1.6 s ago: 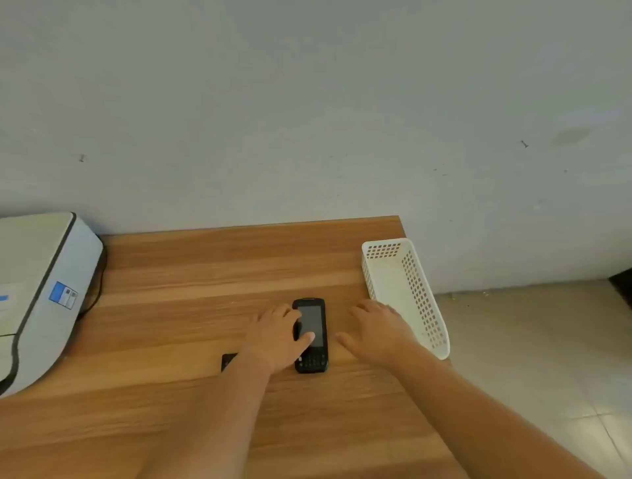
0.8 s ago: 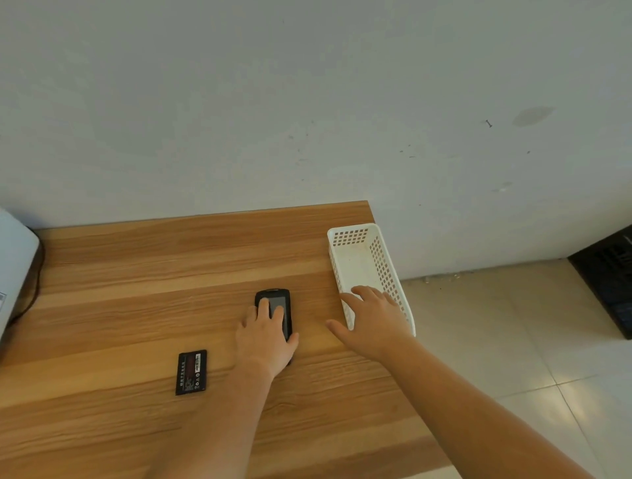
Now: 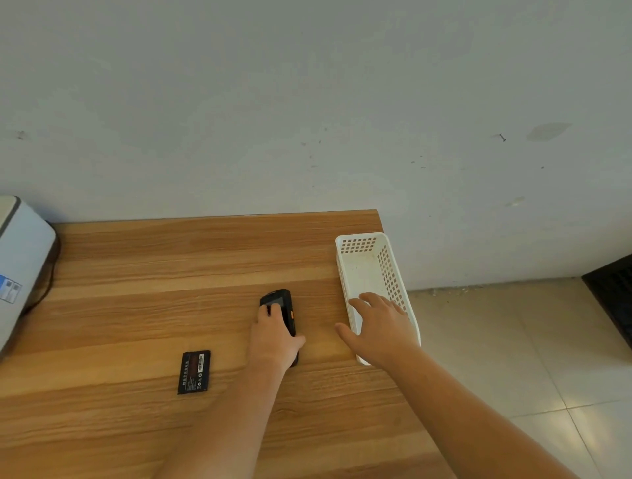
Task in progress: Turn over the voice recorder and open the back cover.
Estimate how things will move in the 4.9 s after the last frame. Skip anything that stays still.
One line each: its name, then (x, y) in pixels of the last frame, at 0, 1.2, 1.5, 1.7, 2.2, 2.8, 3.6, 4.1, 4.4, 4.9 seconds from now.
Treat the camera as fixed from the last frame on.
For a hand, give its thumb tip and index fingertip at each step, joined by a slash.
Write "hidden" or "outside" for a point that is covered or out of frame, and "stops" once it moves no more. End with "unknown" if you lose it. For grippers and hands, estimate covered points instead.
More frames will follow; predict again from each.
left hand: (303, 335)/(278, 305) (282, 329)/(270, 323) (280, 328)/(264, 325) (278, 328)/(260, 321) (257, 317)/(242, 306) (253, 336)/(241, 326) (260, 310)/(263, 303) stops
right hand: (336, 320)/(350, 294) (333, 319)/(348, 295) (334, 317)/(348, 294) (331, 315)/(345, 292) (289, 317)/(301, 294) (281, 334)/(294, 316) (283, 308)/(284, 305) stops

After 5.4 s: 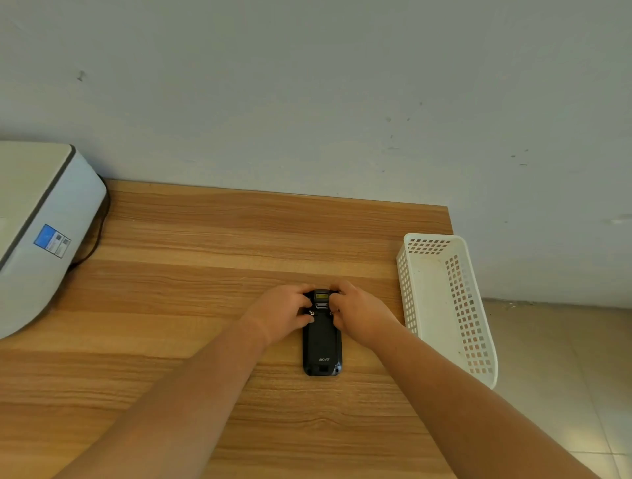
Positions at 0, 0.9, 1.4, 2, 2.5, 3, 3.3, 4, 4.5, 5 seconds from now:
left hand: (313, 313)/(315, 300) (309, 307)/(314, 304) (312, 306)/(309, 304) (313, 305)/(315, 300) (310, 320)/(314, 293) (310, 321)/(314, 293) (310, 320)/(314, 293) (313, 302)/(314, 301) (315, 303)/(315, 302) (314, 366)/(300, 306)
right hand: (333, 310)/(331, 303) (336, 308)/(333, 304) (334, 307)/(332, 303) (333, 307)/(333, 302) (333, 306)/(331, 299) (334, 303)/(332, 300) (332, 300)/(333, 297) (327, 324)/(332, 294) (326, 324)/(332, 292) (326, 318)/(322, 304)

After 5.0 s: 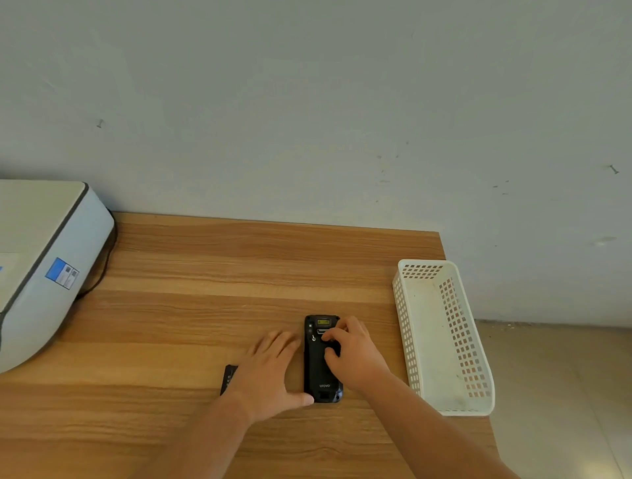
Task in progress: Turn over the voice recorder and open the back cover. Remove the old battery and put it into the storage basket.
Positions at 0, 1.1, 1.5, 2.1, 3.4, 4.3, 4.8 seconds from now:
black back cover: (321, 365) (322, 368) (316, 355) (322, 363) (369, 371) (377, 383) (377, 383)
left hand: (316, 393)/(300, 333) (307, 392)/(298, 341) (282, 373)/(283, 340) (283, 370)/(277, 342) (305, 365)/(288, 355) (290, 365)/(277, 356) (289, 367)/(275, 358)
right hand: (326, 344)/(322, 330) (314, 345)/(326, 330) (300, 367)/(326, 331) (309, 367)/(334, 330) (354, 374)/(375, 348) (327, 381)/(314, 348) (324, 385)/(316, 350)

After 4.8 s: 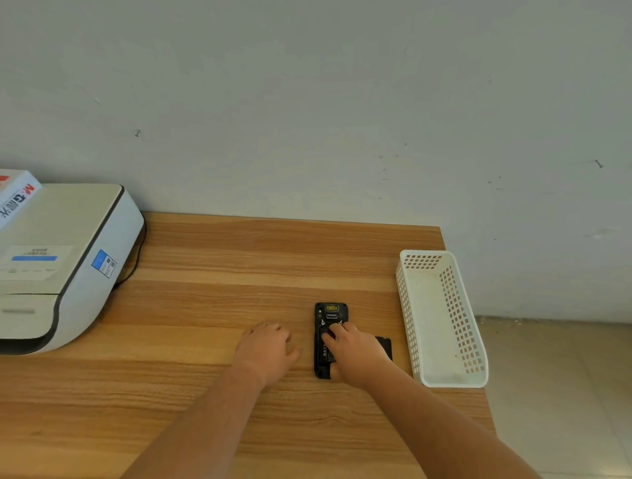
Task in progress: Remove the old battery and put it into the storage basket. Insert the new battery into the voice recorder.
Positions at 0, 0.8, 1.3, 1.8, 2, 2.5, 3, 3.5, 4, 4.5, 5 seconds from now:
flat black labeled battery: (328, 348) (324, 340) (329, 338) (373, 319) (406, 306) (436, 315) (426, 327) (424, 334) (429, 338) stops
left hand: (301, 343)/(289, 337) (292, 341)/(280, 340) (290, 335)/(278, 331) (307, 335)/(295, 337) (313, 335)/(300, 341) (323, 340)/(310, 344) (318, 341)/(303, 345) (322, 337)/(309, 339) (314, 324)/(302, 329) (274, 340)/(264, 343) (259, 365)/(255, 337)
right hand: (333, 360)/(326, 331) (316, 346)/(332, 328) (319, 347)/(334, 324) (362, 325)/(378, 306) (399, 312)/(415, 292) (428, 324)/(443, 301) (421, 334)/(432, 314) (422, 330)/(432, 314) (394, 294)/(405, 269) (334, 332)/(343, 296) (308, 361)/(316, 324)

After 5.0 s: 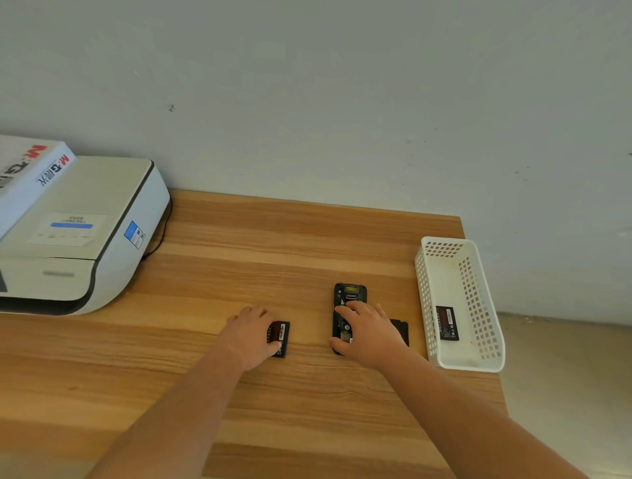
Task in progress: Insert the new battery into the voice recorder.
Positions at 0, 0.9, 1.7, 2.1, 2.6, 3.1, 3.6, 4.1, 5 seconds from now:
black back cover: (400, 332) (400, 332) (400, 332) (400, 332) (400, 332) (400, 332) (400, 332) (400, 332) (390, 341)
flat black labeled battery: (278, 339) (279, 338) (357, 322) (361, 325) (361, 322) (358, 321) (356, 318) (357, 315) (363, 325)
left hand: (281, 338)/(277, 312) (273, 355)/(279, 311) (343, 338)/(345, 300) (350, 342)/(350, 308) (349, 337)/(353, 303) (340, 333)/(334, 303) (342, 336)/(342, 304) (342, 335)/(341, 305) (328, 330)/(312, 319)
right hand: (330, 336)/(337, 303) (347, 329)/(355, 297) (380, 324)/(388, 296) (381, 328)/(388, 301) (373, 332)/(377, 304) (362, 337)/(363, 305) (359, 337)/(358, 308) (358, 338)/(359, 309) (395, 359)/(391, 316)

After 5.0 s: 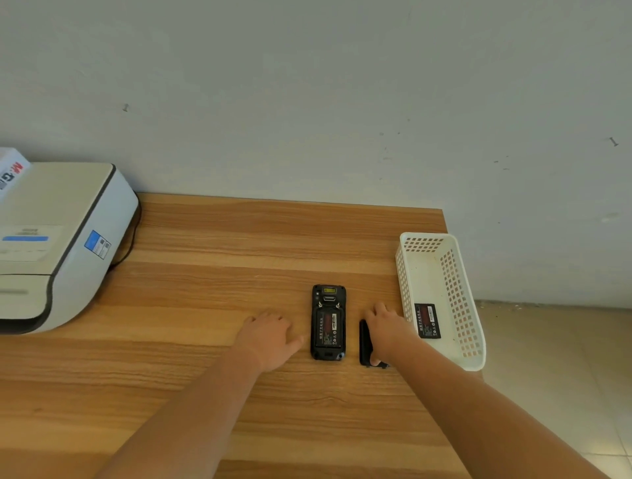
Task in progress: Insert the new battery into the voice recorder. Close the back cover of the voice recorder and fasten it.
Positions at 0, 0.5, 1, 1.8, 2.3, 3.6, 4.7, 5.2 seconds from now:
black back cover: (368, 344) (376, 359) (338, 315) (328, 324) stops
left hand: (303, 336)/(288, 324) (300, 344)/(283, 341) (301, 333)/(284, 338) (301, 334)/(287, 333) (314, 330)/(302, 328) (322, 305)/(315, 301) (320, 316)/(314, 310) (319, 315)/(308, 305)
right hand: (375, 362)/(370, 316) (376, 347)/(369, 329) (340, 298)/(330, 289) (327, 309)/(320, 298) (327, 319)/(325, 294) (337, 309)/(349, 293) (335, 321)/(346, 314) (339, 326)/(349, 312)

